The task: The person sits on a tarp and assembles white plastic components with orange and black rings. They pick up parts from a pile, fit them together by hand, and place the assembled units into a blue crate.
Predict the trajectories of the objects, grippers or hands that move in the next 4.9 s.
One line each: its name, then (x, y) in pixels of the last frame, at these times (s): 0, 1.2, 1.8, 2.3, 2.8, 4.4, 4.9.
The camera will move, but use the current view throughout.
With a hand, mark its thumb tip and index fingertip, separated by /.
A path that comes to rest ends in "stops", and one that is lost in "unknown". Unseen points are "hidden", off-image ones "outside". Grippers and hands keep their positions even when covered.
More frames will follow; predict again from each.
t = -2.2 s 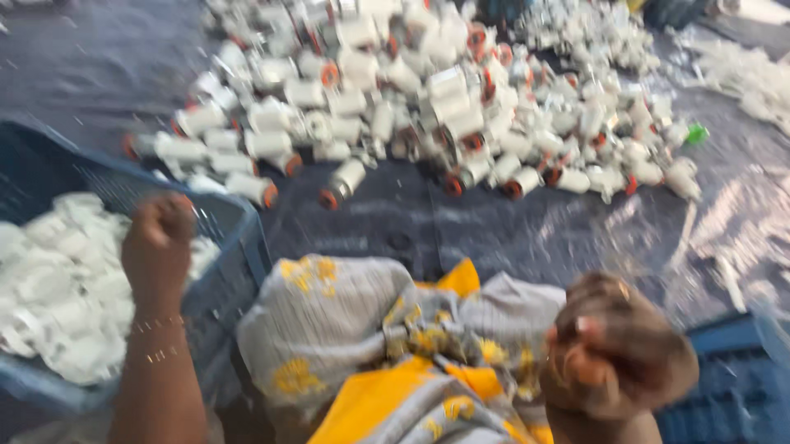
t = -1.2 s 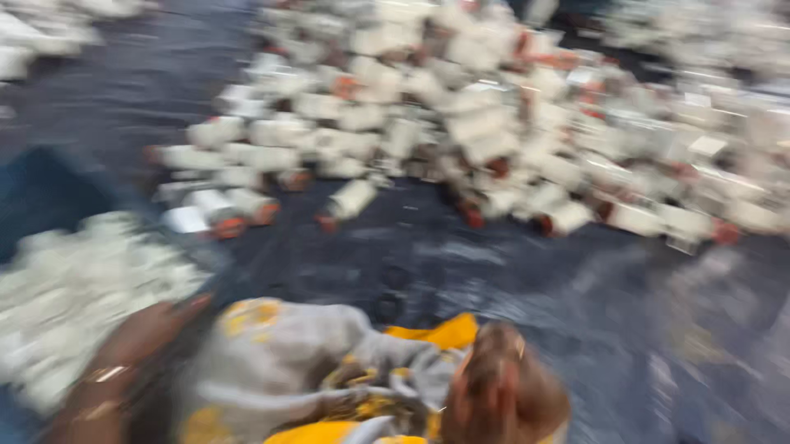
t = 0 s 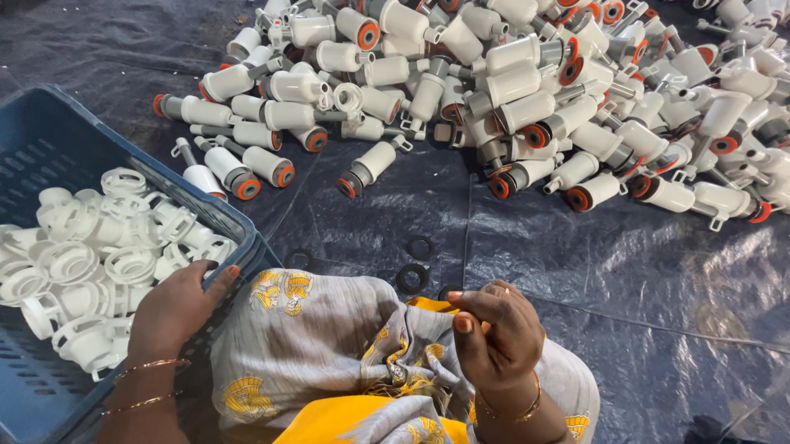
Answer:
white flush valve body with orange seal: (522, 176) (523, 173) (453, 175) (429, 250) (444, 257) (438, 264) (438, 264)
left hand: (234, 270)/(204, 262) (400, 290)/(399, 265) (398, 310)/(402, 286) outside/(573, 410) outside outside (533, 421)/(537, 412)
right hand: (457, 309)/(462, 300) (481, 175)/(496, 164) (435, 209)/(443, 205) (400, 281)/(401, 279) (409, 291)/(411, 284) (466, 350)/(451, 333) outside/(780, 407)

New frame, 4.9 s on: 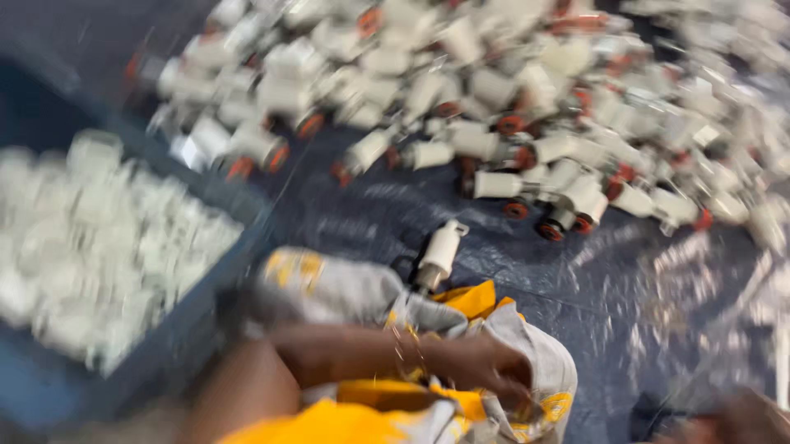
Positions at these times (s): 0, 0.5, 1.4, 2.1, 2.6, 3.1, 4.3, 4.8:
white flush valve body with orange seal: (439, 257) (439, 244) (426, 252) (444, 228) (443, 231) (443, 225) (413, 237) (409, 247)
white slotted threaded valve base: hidden hidden (140, 108) (414, 255) (414, 260) (420, 263) (419, 267) (420, 282)
left hand: (526, 399)/(527, 391) (190, 147)/(169, 145) (138, 95)/(111, 84) (420, 226)/(423, 229) (396, 236)/(397, 239) (409, 241)/(417, 244) (411, 251)/(409, 245) (420, 265)/(415, 264)
right hand: (718, 426)/(755, 382) (420, 270)/(430, 255) (403, 282)/(399, 259) (432, 239)/(425, 234) (430, 249)/(424, 244) (435, 252)/(430, 243) (424, 263)/(426, 236) (425, 259)/(426, 248)

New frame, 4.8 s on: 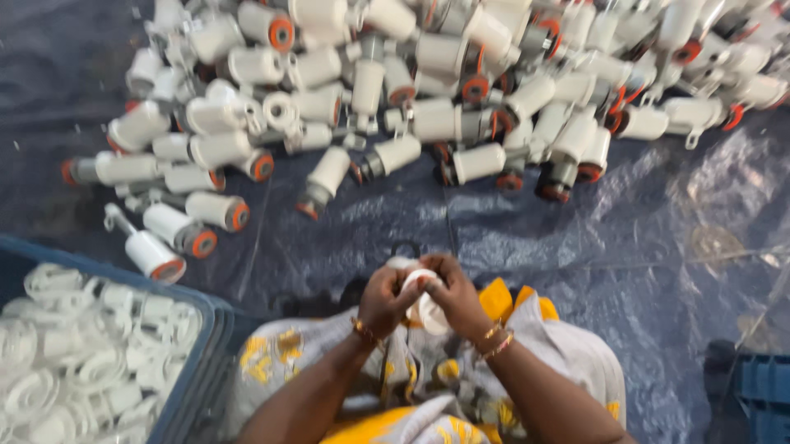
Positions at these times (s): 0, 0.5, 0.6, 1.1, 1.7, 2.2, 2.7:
white flush valve body with orange seal: (402, 271) (411, 280) (413, 281) (400, 265) (409, 263) (410, 251) (413, 259)
white slotted threaded valve base: (427, 303) (443, 318) (445, 329) (435, 321) (440, 326) (438, 317) (431, 307)
left hand: (421, 286)/(417, 283) (432, 308)/(420, 307) (437, 320)/(425, 314) (431, 307)/(423, 292) (438, 315)/(423, 296) (437, 309)/(419, 287) (419, 294)/(410, 288)
right hand: (423, 279)/(424, 263) (429, 290)/(438, 264) (437, 278)/(440, 271) (447, 255)/(439, 272) (432, 260)/(429, 273) (448, 250)/(445, 270) (455, 247)/(444, 254)

